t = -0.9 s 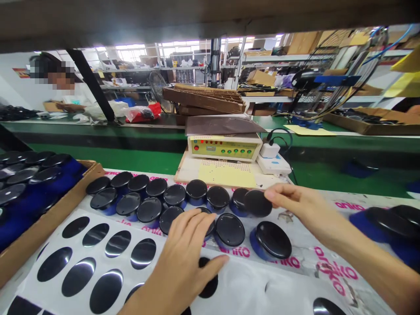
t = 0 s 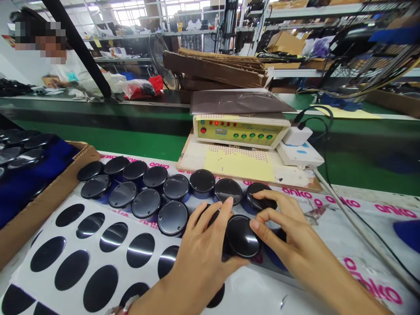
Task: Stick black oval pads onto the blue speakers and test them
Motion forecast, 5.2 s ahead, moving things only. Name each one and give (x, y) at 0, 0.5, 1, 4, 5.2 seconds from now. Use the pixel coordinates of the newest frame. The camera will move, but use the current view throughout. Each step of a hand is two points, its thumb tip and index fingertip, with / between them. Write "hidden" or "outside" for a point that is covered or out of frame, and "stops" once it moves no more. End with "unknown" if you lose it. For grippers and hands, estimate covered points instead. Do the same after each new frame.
black oval pad: hidden hidden hidden (315, 204) (228, 191)
left hand: (242, 254)/(233, 200) (242, 253)/(235, 200) (241, 254)/(235, 202) (222, 212)/(227, 171) (229, 204)/(226, 162)
right hand: (253, 220)/(256, 232) (255, 218)/(258, 230) (254, 220)/(258, 230) (307, 187)/(307, 198) (235, 176)/(238, 187)

